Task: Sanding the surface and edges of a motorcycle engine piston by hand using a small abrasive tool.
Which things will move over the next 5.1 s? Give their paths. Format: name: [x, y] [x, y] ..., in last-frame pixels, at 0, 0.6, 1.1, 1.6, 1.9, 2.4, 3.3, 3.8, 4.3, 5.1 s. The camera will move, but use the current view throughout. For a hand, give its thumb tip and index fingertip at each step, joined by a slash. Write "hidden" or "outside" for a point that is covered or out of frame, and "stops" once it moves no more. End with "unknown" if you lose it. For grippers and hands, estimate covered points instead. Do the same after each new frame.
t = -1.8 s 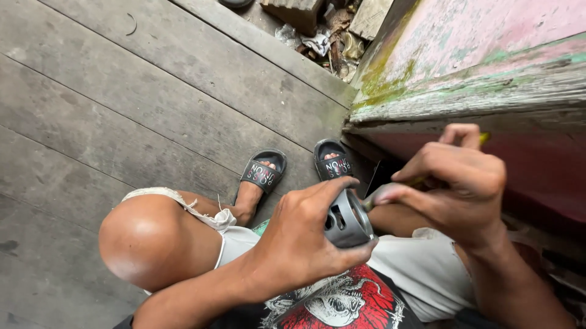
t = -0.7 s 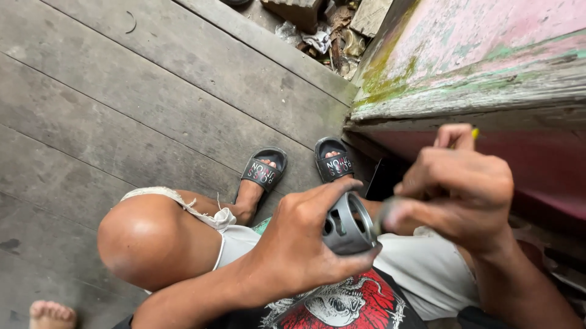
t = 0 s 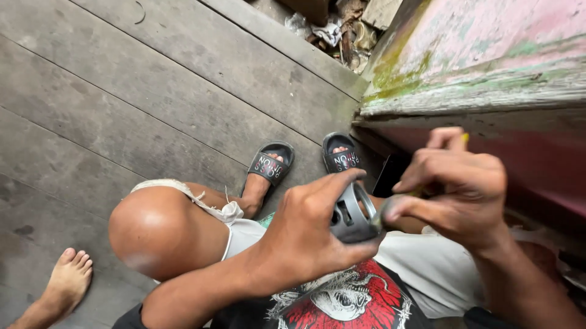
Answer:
gray metal engine piston: [352, 214] [352, 213] [356, 220] [358, 210] [359, 215] [360, 213] [358, 208] [359, 211] [358, 205] [353, 201]
yellow-handled abrasive tool: [419, 186] [424, 200] [435, 222] [438, 177] [421, 194] [425, 191] [434, 189] [427, 196] [428, 186] [429, 165]
left hand: [370, 248]/[363, 179] [369, 238]/[360, 169] [374, 242]/[367, 170] [370, 233]/[363, 161] [369, 232]/[365, 160] [371, 232]/[363, 159] [368, 228]/[362, 154] [369, 228]/[361, 155] [371, 225]/[361, 151] [362, 220]/[355, 151]
right hand: [388, 238]/[415, 229] [407, 253]/[422, 225] [400, 273]/[420, 247] [385, 211]/[414, 193] [386, 230]/[405, 210] [379, 225]/[404, 207] [411, 207]/[420, 196] [402, 220]/[412, 202] [397, 218]/[411, 198] [401, 179]/[408, 176]

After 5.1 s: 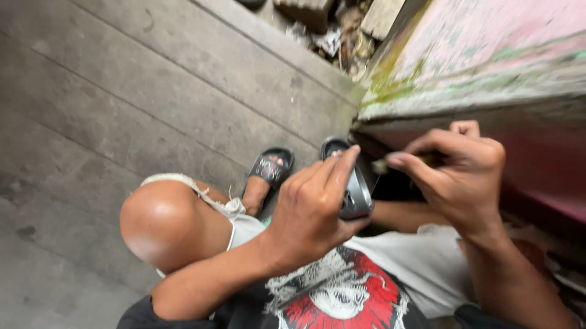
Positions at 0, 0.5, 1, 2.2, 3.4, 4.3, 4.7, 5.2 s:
gray metal engine piston: [353, 194] [355, 199] [356, 203] [353, 202] [361, 205] [365, 218] stops
yellow-handled abrasive tool: [424, 160] [459, 195] [417, 192] [415, 181] [418, 166] [419, 193] [418, 201] [425, 188]
left hand: [360, 212]/[354, 146] [362, 219]/[358, 146] [365, 221]/[359, 151] [364, 224]/[357, 153] [368, 229]/[369, 156] [373, 236]/[374, 165] [376, 242]/[377, 166] [376, 241]/[379, 166]
right hand: [398, 173]/[404, 170] [424, 218]/[437, 199] [402, 213]/[415, 205] [388, 189]/[404, 182] [390, 176]/[406, 174] [375, 216]/[404, 207] [381, 227]/[409, 210] [384, 207]/[410, 195]

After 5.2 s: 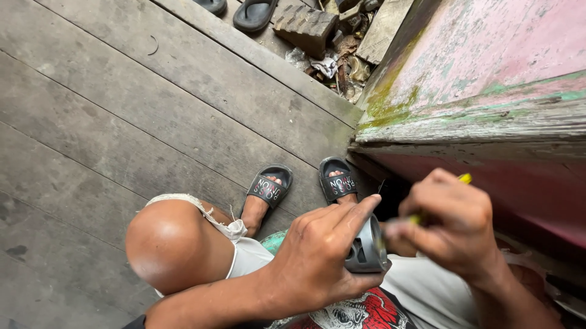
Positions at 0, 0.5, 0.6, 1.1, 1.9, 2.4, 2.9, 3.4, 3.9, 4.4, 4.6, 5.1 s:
gray metal engine piston: [364, 246] [363, 245] [365, 247] [367, 250] [367, 247] [365, 246] [365, 245] [367, 241] [364, 234] [368, 236] [369, 234] [372, 232]
yellow-handled abrasive tool: [419, 215] [412, 235] [418, 203] [423, 203] [420, 210] [414, 220] [415, 222] [419, 221] [436, 214] [421, 240] [425, 234] [430, 211]
left hand: [374, 268]/[375, 195] [376, 273]/[376, 197] [377, 270]/[376, 198] [380, 272]/[379, 201] [380, 265]/[378, 198] [373, 268]/[376, 198] [380, 267]/[375, 197] [374, 265]/[376, 189] [371, 254]/[371, 181] [375, 249]/[377, 181] [377, 251]/[377, 180] [380, 244]/[378, 176]
right hand: [381, 234]/[405, 221] [379, 253]/[404, 236] [385, 232]/[404, 221] [383, 233]/[406, 222] [379, 242]/[402, 229] [377, 249]/[401, 236] [372, 254]/[399, 237] [376, 231]/[402, 229] [404, 216]/[417, 232] [397, 219]/[409, 235] [398, 217]/[412, 239] [407, 190]/[422, 208]

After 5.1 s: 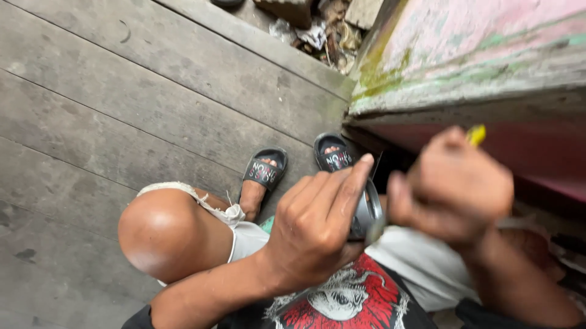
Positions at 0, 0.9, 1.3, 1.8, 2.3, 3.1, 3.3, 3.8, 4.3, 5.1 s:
yellow-handled abrasive tool: [424, 186] [425, 192] [427, 199] [437, 213] [434, 173] [436, 201] [435, 210] [427, 176] [419, 173] [422, 194]
left hand: [373, 224]/[365, 152] [375, 222]/[366, 156] [379, 229]/[367, 156] [375, 237]/[370, 156] [375, 241]/[369, 160] [380, 239]/[369, 159] [375, 234]/[366, 155] [373, 238]/[367, 159] [394, 249]/[375, 169] [370, 239]/[368, 173]
right hand: [399, 165]/[415, 183] [400, 177]/[410, 193] [404, 183]/[413, 199] [404, 207]/[413, 222] [407, 187]/[419, 205] [408, 204]/[416, 223] [402, 207]/[412, 222] [402, 169]/[411, 193] [400, 170]/[411, 184] [377, 257]/[399, 223]

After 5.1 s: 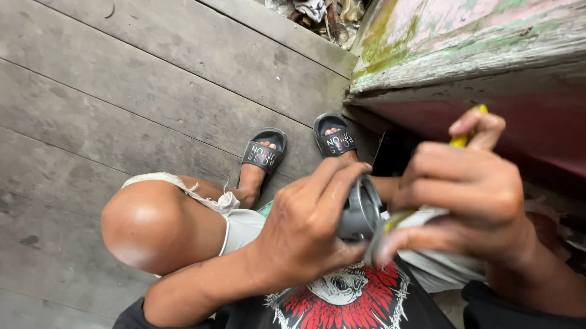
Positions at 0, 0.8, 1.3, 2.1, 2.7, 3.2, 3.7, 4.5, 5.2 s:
gray metal engine piston: [357, 210] [347, 202] [351, 205] [349, 209] [349, 202] [348, 204] [348, 206] [345, 203] [346, 200]
yellow-handled abrasive tool: [421, 185] [423, 169] [431, 153] [416, 193] [437, 150] [426, 169] [417, 182] [406, 182] [408, 180]
left hand: [368, 232]/[365, 163] [358, 221]/[356, 160] [366, 230]/[357, 162] [362, 229]/[354, 159] [362, 230]/[355, 158] [362, 229]/[355, 158] [356, 233]/[355, 159] [354, 223]/[349, 155] [361, 216]/[345, 153]
right hand: [375, 251]/[398, 215] [371, 243]/[402, 207] [373, 221]/[403, 197] [368, 253]/[398, 217] [374, 220]/[406, 199] [369, 255]/[400, 215] [363, 259]/[392, 216] [364, 237]/[398, 206] [367, 229]/[397, 201]

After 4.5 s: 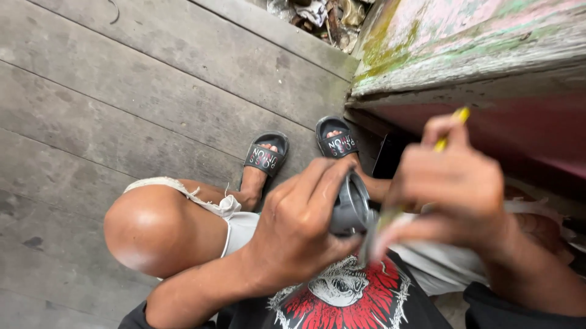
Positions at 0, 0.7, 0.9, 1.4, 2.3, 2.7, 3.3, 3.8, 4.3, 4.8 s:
gray metal engine piston: [348, 205] [348, 202] [350, 202] [350, 202] [332, 185] [335, 186] [329, 173] [328, 174] [319, 167] [330, 188]
yellow-handled abrasive tool: [409, 185] [411, 183] [412, 188] [406, 195] [429, 179] [415, 189] [409, 200] [397, 202] [386, 196] [399, 209]
left hand: [356, 225]/[352, 157] [363, 218]/[348, 155] [357, 218]/[350, 154] [358, 214]/[348, 153] [314, 150]/[345, 135] [337, 170]/[341, 142] [345, 172]/[323, 135] [347, 168]/[320, 131] [335, 157]/[323, 130] [351, 179]/[342, 167]
right hand: [366, 239]/[400, 208] [370, 231]/[400, 203] [368, 225]/[397, 206] [365, 227]/[392, 206] [427, 190]/[420, 151] [410, 202]/[409, 178] [405, 205]/[406, 192] [447, 193]/[440, 191] [377, 192]/[378, 215] [409, 216]/[394, 203]

